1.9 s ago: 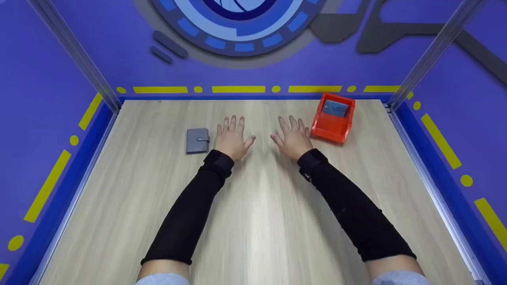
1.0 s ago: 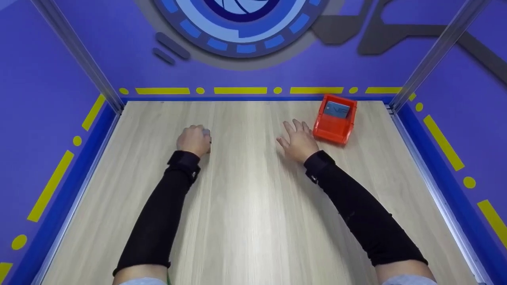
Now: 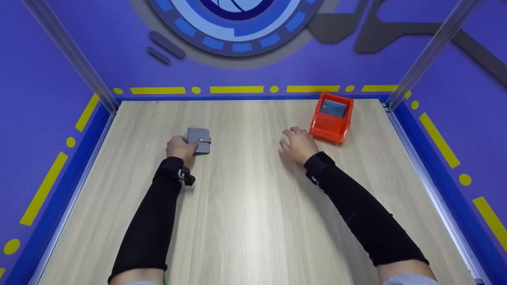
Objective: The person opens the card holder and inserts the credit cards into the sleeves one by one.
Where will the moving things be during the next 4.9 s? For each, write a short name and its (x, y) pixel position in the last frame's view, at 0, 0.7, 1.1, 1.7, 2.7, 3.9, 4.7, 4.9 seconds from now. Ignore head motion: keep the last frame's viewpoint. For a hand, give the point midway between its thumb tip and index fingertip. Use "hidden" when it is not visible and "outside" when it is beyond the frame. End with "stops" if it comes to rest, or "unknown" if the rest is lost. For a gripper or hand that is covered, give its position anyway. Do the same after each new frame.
gray card holder: (199, 141) (234, 131) (249, 139) (255, 148) (256, 146) (257, 153) (259, 157) (260, 157)
left hand: (196, 145) (232, 135) (246, 145) (256, 159) (256, 156) (253, 158) stops
right hand: (285, 140) (276, 147) (264, 150) (265, 160) (270, 154) (271, 152) (272, 158) (273, 158)

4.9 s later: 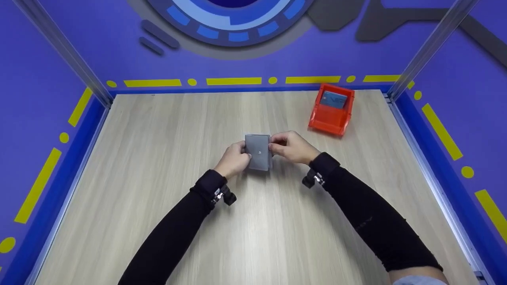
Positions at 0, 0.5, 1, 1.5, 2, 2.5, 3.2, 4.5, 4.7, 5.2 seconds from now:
gray card holder: (257, 152) (269, 152) (272, 152) (266, 155) (264, 157) (263, 162) stops
left hand: (254, 154) (249, 150) (255, 154) (256, 159) (250, 160) (245, 165) stops
right hand: (272, 152) (278, 150) (282, 149) (282, 150) (283, 152) stops

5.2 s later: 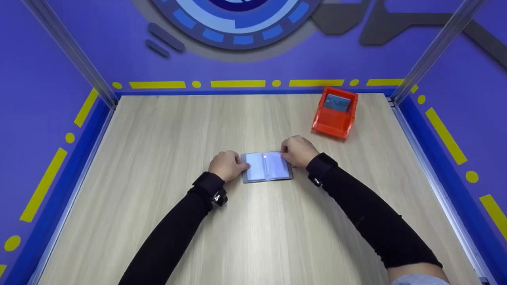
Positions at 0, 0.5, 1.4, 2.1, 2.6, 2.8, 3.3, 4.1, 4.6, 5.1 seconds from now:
right hand: (286, 158) (283, 153) (269, 153) (265, 165) (273, 164) (277, 164) (290, 154) (345, 104) (350, 102) (352, 102)

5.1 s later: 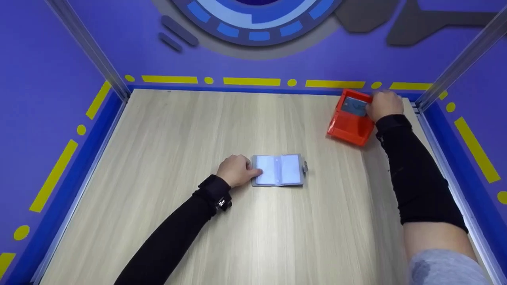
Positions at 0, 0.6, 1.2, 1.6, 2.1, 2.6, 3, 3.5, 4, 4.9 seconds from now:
teal credit card: (356, 107) (356, 107) (356, 107) (356, 107) (350, 112) (352, 110) (343, 99) (294, 127) (288, 163) (283, 165)
right hand: (373, 107) (373, 108) (369, 111) (365, 110) (367, 107) (370, 108) (359, 106) (309, 136) (299, 164) (296, 172)

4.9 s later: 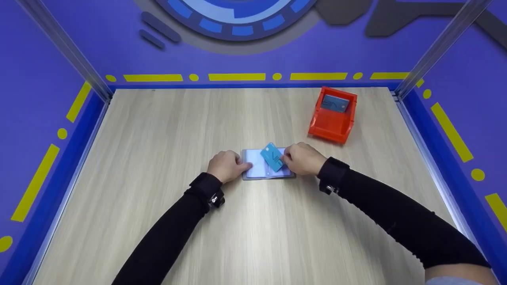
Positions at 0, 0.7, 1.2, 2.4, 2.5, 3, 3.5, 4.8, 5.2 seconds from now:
teal credit card: (273, 157) (265, 160) (264, 161) (257, 162) stops
right hand: (286, 164) (280, 170) (280, 170) (272, 174) (273, 173) (274, 169) (285, 153) (287, 155) (286, 150)

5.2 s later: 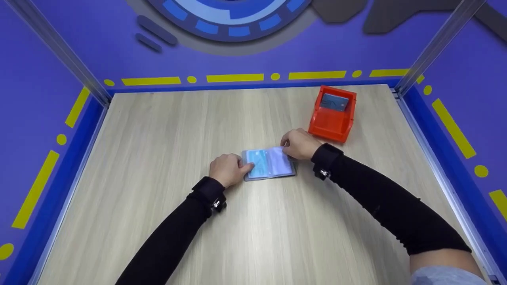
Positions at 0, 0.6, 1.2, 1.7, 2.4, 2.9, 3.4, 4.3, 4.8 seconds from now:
right hand: (286, 151) (284, 152) (280, 148) (268, 146) (259, 153) (276, 133) (335, 102) (350, 100) (350, 93)

